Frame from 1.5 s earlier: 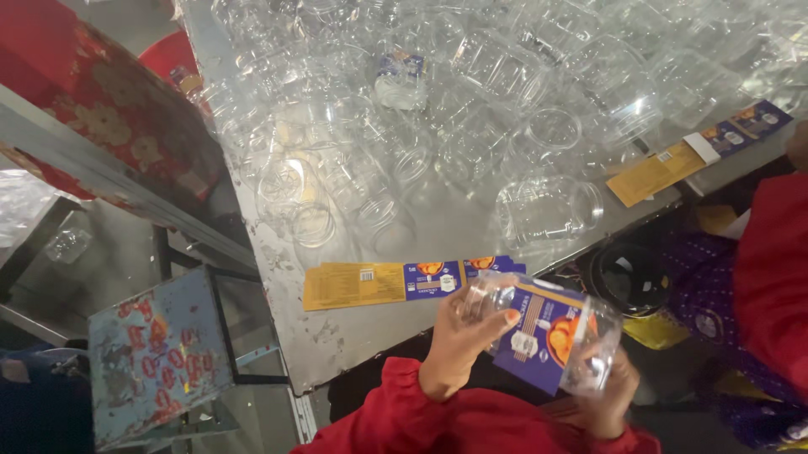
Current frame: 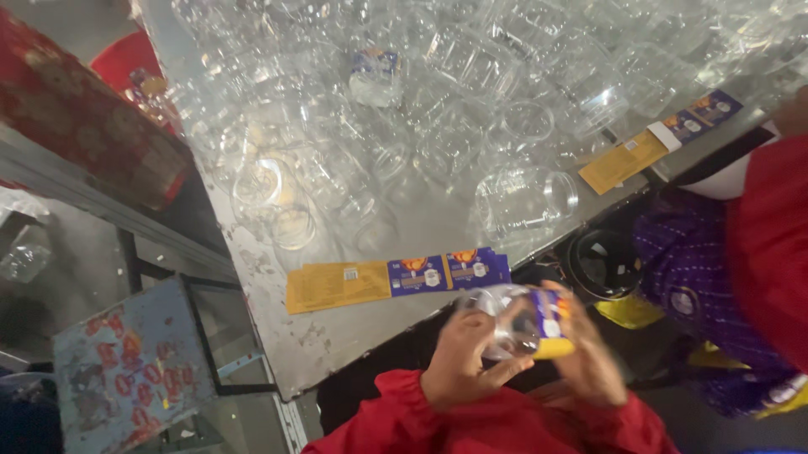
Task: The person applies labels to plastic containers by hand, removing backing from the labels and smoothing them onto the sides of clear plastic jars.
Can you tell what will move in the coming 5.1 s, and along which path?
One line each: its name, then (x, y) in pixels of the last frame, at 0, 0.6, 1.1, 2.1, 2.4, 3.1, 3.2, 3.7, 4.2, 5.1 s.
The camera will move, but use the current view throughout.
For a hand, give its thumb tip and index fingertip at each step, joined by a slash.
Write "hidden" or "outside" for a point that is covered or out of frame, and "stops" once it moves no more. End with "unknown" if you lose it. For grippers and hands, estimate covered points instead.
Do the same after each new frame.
clear plastic jar: (524, 202) (524, 202) (456, 204) (424, 202) stops
purple and yellow label with white back: (394, 279) (396, 278) (385, 287) (545, 213) (482, 326) (451, 357) (449, 358) (470, 363) (494, 303) (486, 322)
left hand: (529, 366)/(518, 308) (470, 290)/(465, 252) (453, 281)/(452, 280) (465, 284)/(449, 255) (483, 338)/(468, 320) (458, 346)/(461, 338) (467, 348)/(464, 348) (464, 342)/(460, 336) (454, 302)/(436, 268) (483, 315)/(478, 292)
right hand: (566, 322)/(548, 281) (579, 246)/(603, 209) (463, 234)/(473, 195) (601, 259)/(600, 259) (493, 319)/(487, 316) (493, 339)/(490, 330) (476, 351)/(477, 339) (553, 295)/(544, 296) (518, 310)/(509, 312) (510, 313)/(507, 313)

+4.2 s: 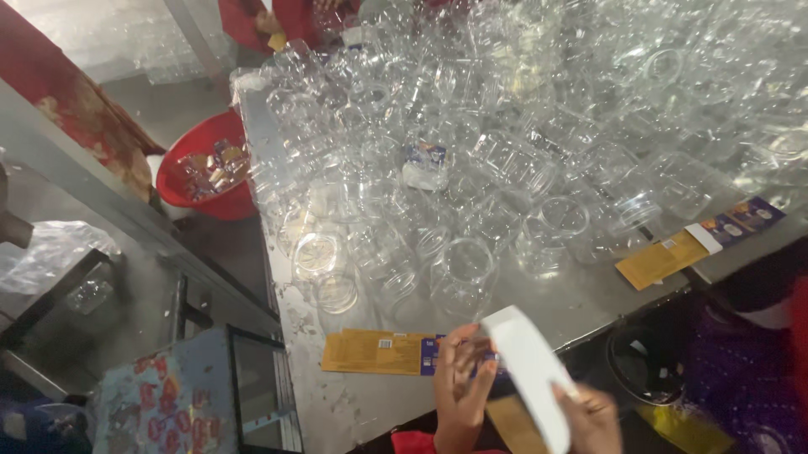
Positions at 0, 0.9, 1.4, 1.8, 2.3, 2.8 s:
purple and yellow label with white back: (530, 376) (520, 404) (505, 406) (498, 393) (506, 386) (480, 366)
left hand: (490, 369)/(474, 333) (518, 388)/(514, 362) (505, 390)/(504, 389) (495, 384)/(496, 375) (496, 373)/(494, 368) (457, 338)/(460, 332)
right hand: (554, 387)/(544, 387) (545, 389)/(541, 389) (512, 396)/(511, 380) (528, 376)/(524, 366) (590, 360)/(574, 359) (609, 348)/(617, 337)

